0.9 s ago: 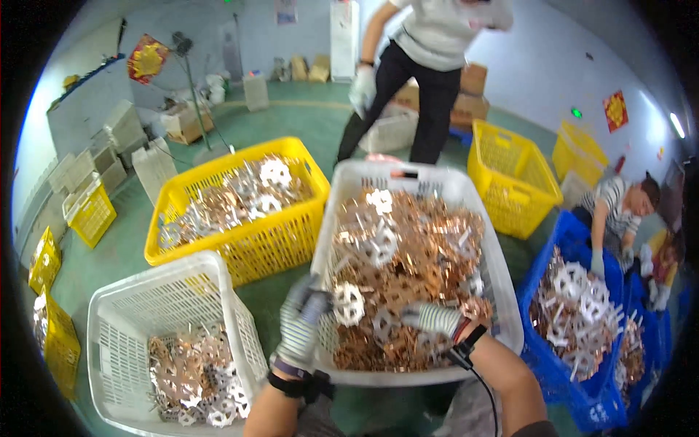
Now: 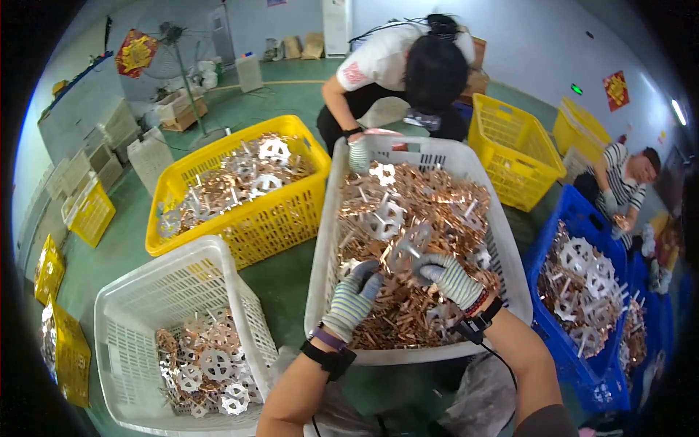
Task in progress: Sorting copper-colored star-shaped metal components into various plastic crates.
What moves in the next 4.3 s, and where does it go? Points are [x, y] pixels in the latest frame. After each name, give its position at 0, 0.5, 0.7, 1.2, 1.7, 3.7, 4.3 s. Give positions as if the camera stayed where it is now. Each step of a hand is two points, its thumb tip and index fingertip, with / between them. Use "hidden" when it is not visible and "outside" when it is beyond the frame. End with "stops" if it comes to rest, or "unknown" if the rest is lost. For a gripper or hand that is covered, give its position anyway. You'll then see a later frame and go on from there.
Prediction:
copper star-shaped metal component: [408, 247] [393, 295] [396, 292] [389, 292] [397, 302] [376, 275] [401, 296]
left hand: [377, 280]/[377, 268] [404, 300]/[410, 281] [402, 294]/[403, 269] [409, 293]/[405, 269] [389, 308]/[391, 305] [371, 291]/[366, 278] [400, 305]/[398, 290]
right hand: [419, 274]/[410, 270] [409, 321]/[405, 309] [416, 312]/[418, 293] [444, 286]/[440, 273] [397, 325]/[401, 311] [424, 305]/[420, 296] [415, 324]/[407, 319]

